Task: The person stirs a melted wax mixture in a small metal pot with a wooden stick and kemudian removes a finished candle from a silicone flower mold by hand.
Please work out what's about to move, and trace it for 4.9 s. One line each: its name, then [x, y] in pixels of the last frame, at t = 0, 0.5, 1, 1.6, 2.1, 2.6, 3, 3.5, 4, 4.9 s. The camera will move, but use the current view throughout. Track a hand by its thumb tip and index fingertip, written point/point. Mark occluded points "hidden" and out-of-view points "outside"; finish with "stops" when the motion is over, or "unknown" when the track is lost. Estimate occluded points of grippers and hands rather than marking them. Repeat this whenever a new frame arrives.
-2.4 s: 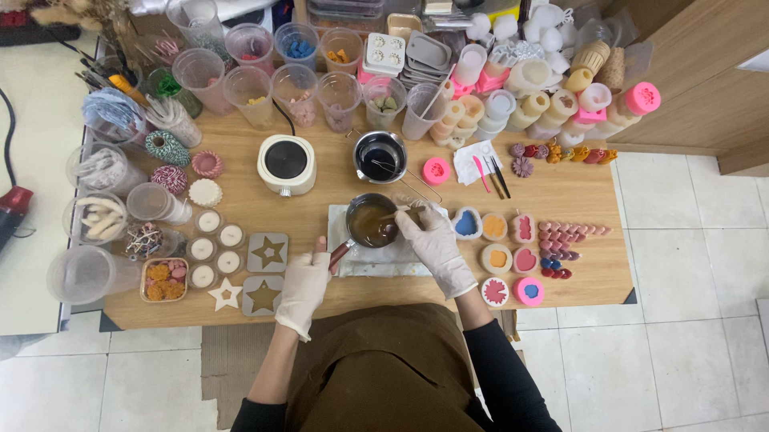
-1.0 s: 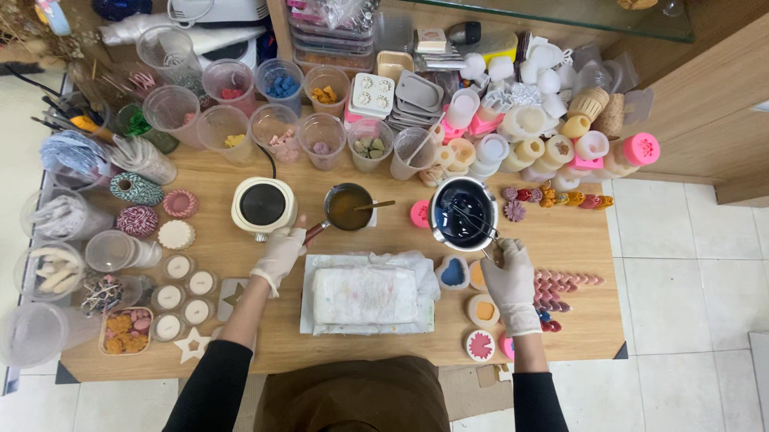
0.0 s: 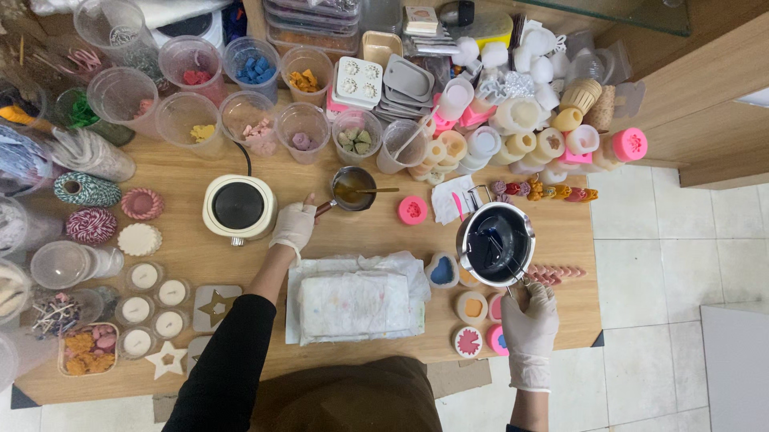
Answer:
steel melting pot with dark wax: [495, 244] [430, 232] [234, 210] stops
metal spoon: [502, 250] [435, 243] [335, 231] [223, 217] [235, 216] stops
left hand: [313, 196]/[314, 224] [305, 216]/[302, 220] [199, 348]/[198, 324] [208, 347]/[206, 332] [293, 352]/[289, 321] [334, 364]/[334, 340] [379, 367]/[387, 354] [368, 346]/[373, 341] [331, 308]/[336, 307] [350, 344]/[319, 310]
right hand: [510, 295]/[519, 283] [445, 292]/[454, 277] [264, 257]/[272, 248] [237, 258]/[248, 251] [360, 345]/[362, 303] outside [459, 305]/[455, 294] [468, 284]/[472, 268] [469, 280]/[468, 264] [541, 324]/[539, 312]

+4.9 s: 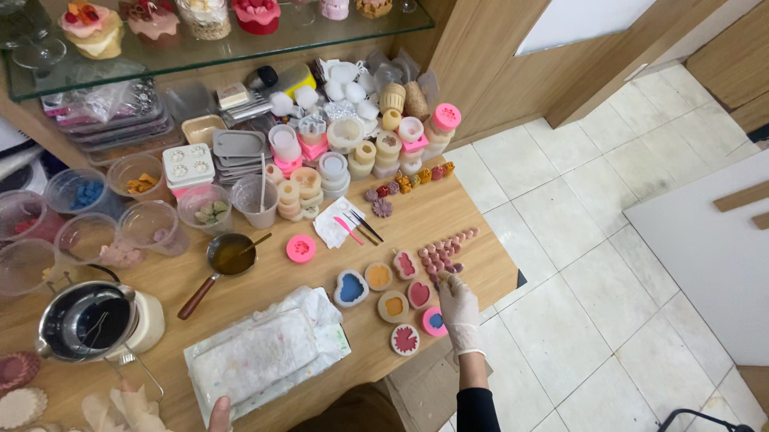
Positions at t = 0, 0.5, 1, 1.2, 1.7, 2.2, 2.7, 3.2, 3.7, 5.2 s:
round silicone flower mold: [379, 276] [379, 276] [379, 276] [383, 265] [364, 239] [246, 313] [239, 342] [233, 342] [235, 340] [219, 359]
orange flower candle: [379, 276] [379, 276] [379, 276] [376, 269] [366, 240] [243, 317] [235, 346] [229, 347] [231, 345] [215, 364]
left hand: [251, 381]/[201, 364] [257, 382]/[197, 365] [270, 380]/[205, 347] [269, 377]/[204, 347] [279, 330]/[275, 307] [204, 320]/[230, 296] [152, 367]/[202, 350] [140, 367]/[203, 347] [139, 387]/[174, 336] [91, 414]/[162, 352]
right hand: [444, 280]/[441, 271] [492, 289]/[485, 281] [389, 286]/[392, 257] [375, 270]/[379, 255] [349, 254]/[374, 208] [240, 394]/[242, 284] [280, 293]/[277, 309] [278, 295]/[258, 301] [294, 295]/[279, 290] [281, 293]/[264, 292]

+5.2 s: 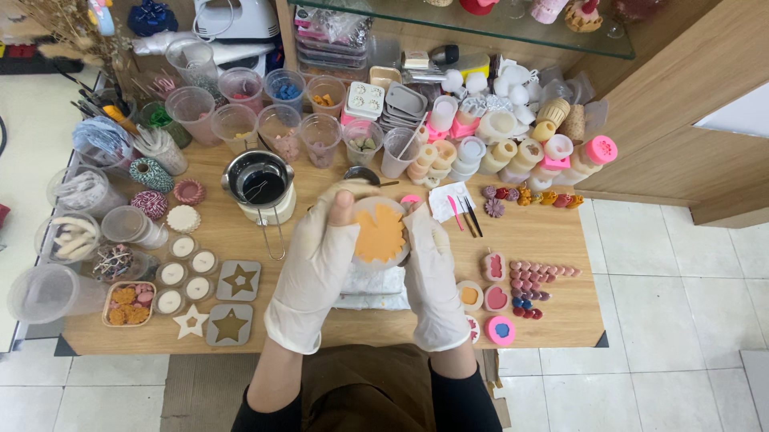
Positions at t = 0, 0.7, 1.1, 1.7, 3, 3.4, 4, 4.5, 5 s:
round silicone flower mold: [379, 233] [388, 227] [381, 238] [379, 254] [383, 267] [382, 258] [390, 233] stops
orange flower candle: [379, 233] [388, 227] [381, 238] [379, 254] [383, 267] [382, 258] [390, 232] stops
left hand: [346, 198]/[375, 195] [361, 203]/[378, 194] [361, 204]/[375, 207] [360, 214]/[377, 226] [376, 224]/[385, 238] [367, 216]/[378, 218] [354, 212]/[365, 206] [350, 205]/[365, 206] [355, 202]/[372, 207]
right hand: [424, 219]/[406, 216] [435, 209]/[402, 212] [444, 212]/[408, 233] [417, 226]/[403, 230] [412, 222]/[406, 247] [416, 215]/[395, 222] [434, 215]/[416, 202] [437, 214]/[408, 202] [442, 216]/[410, 204]

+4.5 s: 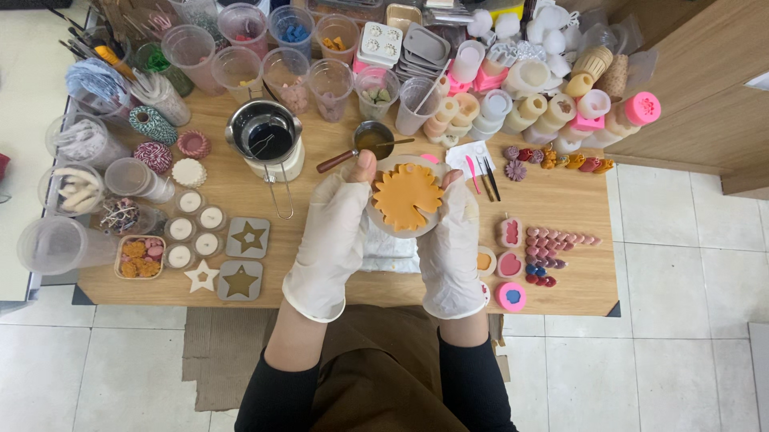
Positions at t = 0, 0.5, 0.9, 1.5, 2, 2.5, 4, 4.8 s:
round silicone flower mold: [407, 198] [411, 201] [399, 177] [418, 203] [423, 207] [425, 205] [401, 186] [391, 160]
orange flower candle: [407, 197] [411, 200] [399, 179] [419, 203] [426, 205] [428, 202] [403, 178] [406, 166]
left hand: [363, 165]/[380, 166] [370, 162]/[388, 167] [362, 154]/[381, 150] [394, 189]/[403, 172] [383, 180]/[397, 167] [387, 184]/[395, 164] [373, 162]/[391, 158] [385, 167]/[380, 157]
right hand: [462, 178]/[428, 162] [468, 181]/[432, 165] [450, 178]/[429, 169] [463, 167]/[443, 181] [474, 175]/[448, 178] [475, 173]/[443, 167] [430, 165]/[452, 134] [390, 191]/[417, 148]

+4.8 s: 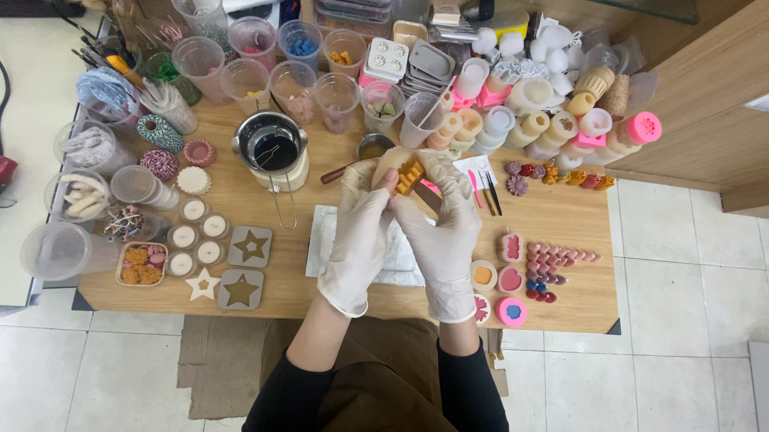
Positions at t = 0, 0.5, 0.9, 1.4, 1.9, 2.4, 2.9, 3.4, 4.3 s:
round silicone flower mold: [395, 169] [403, 171] [376, 173] [322, 157] [316, 161] [351, 175] [411, 228] [430, 245] [433, 271]
orange flower candle: [410, 176] [422, 177] [454, 168] [399, 213] [357, 243] [362, 242] [366, 241] [369, 240] [380, 228]
left hand: [389, 176]/[384, 166] [404, 184]/[400, 159] [349, 165]/[379, 157] [277, 147]/[321, 138] [272, 152]/[316, 143] [303, 152]/[361, 155] [406, 219]/[419, 216] [371, 276]/[361, 216] [388, 245]/[371, 213]
right hand: [393, 199]/[421, 158] [406, 198]/[436, 159] [474, 179]/[472, 151] [426, 207]/[409, 200] [376, 237]/[364, 227] [414, 217]/[415, 197] [399, 245]/[447, 188] [424, 265]/[456, 213] [425, 285]/[456, 235]

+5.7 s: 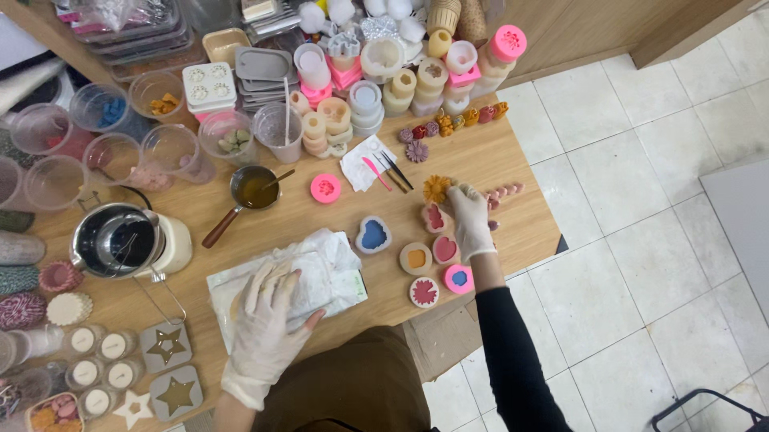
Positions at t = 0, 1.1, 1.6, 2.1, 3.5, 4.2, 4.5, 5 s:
steel melting pot with dark wax: [117, 240] [117, 240] [117, 240] [99, 257] [80, 371] [96, 345] [102, 346] [120, 336]
metal spoon: [127, 246] [127, 246] [127, 246] [127, 246] [206, 281] [211, 266] [215, 268] [228, 272]
round silicone flower mold: [272, 292] [262, 303] [239, 313] stops
orange flower candle: [437, 188] [431, 172] [410, 182] stops
left hand: [319, 312]/[295, 271] [289, 313]/[259, 285] [157, 305]/[134, 309] [138, 297]/[170, 291] [85, 409]/[156, 431] [112, 395]/[166, 415] [121, 393]/[175, 413] [134, 388]/[187, 399]
right hand: [452, 187]/[445, 184] [444, 159]/[443, 156] [410, 154]/[402, 142] [250, 318]/[225, 267] [136, 338]/[137, 322] [160, 296]/[143, 293] [167, 297]/[158, 297] [186, 285]/[181, 286]

